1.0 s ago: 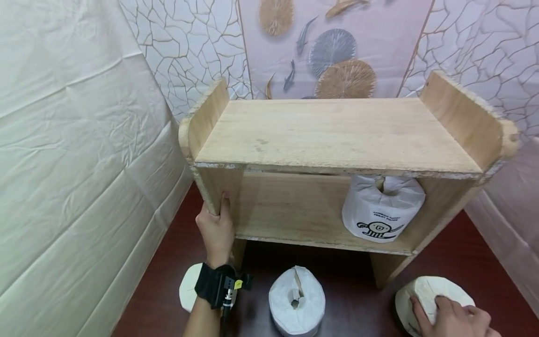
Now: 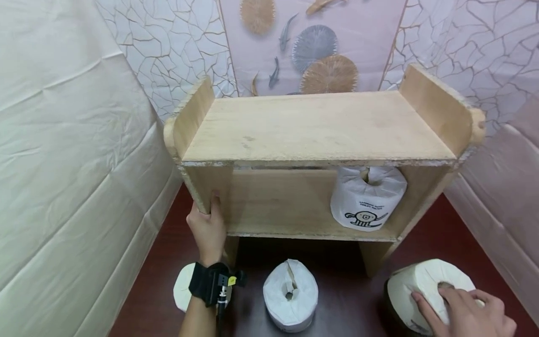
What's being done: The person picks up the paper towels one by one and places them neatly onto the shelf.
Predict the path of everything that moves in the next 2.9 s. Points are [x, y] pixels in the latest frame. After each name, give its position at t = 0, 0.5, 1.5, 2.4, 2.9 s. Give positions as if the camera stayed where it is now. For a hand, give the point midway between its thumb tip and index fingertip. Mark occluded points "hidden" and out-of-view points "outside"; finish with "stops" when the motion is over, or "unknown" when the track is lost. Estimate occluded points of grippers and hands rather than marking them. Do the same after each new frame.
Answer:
cream toilet paper roll with colorful cartoon and brown band: [427, 296] [432, 288] [423, 279] [430, 270] [431, 256]
right hand: [430, 287] [435, 289] [440, 298] [452, 291] [456, 278]

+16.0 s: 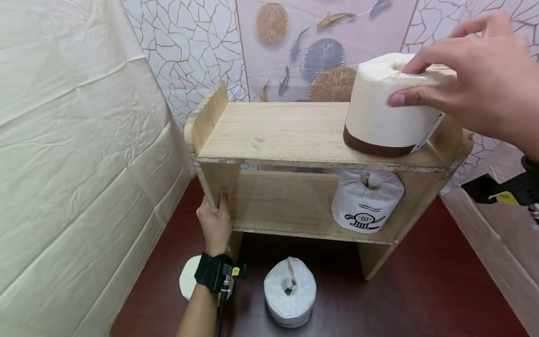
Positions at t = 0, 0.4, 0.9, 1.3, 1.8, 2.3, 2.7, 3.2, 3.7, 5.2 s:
right hand: [408, 93] [415, 92] [420, 92] [405, 84] [388, 74] [381, 91] [386, 92] [386, 90] [391, 90] [417, 85]

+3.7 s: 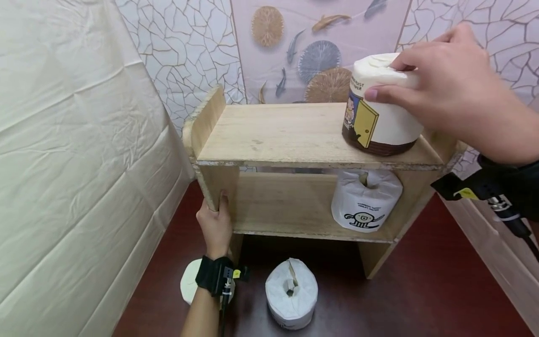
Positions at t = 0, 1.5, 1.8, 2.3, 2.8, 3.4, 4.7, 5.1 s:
right hand: [385, 90] [411, 85] [413, 84] [423, 73] [463, 82] [451, 128] [407, 197] [401, 200]

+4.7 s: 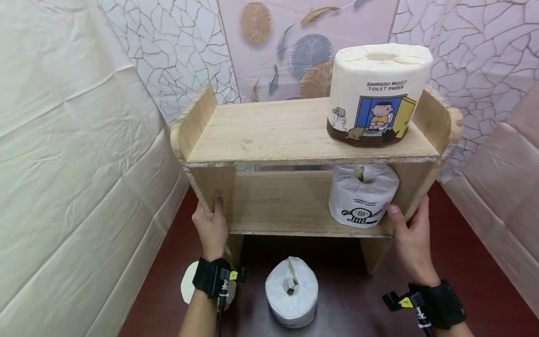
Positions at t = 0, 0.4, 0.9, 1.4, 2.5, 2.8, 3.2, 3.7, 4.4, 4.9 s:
left hand: [225, 189] [224, 188] [224, 188] [215, 195] [283, 273] [282, 284] [284, 288] [287, 289] [284, 284] [281, 283]

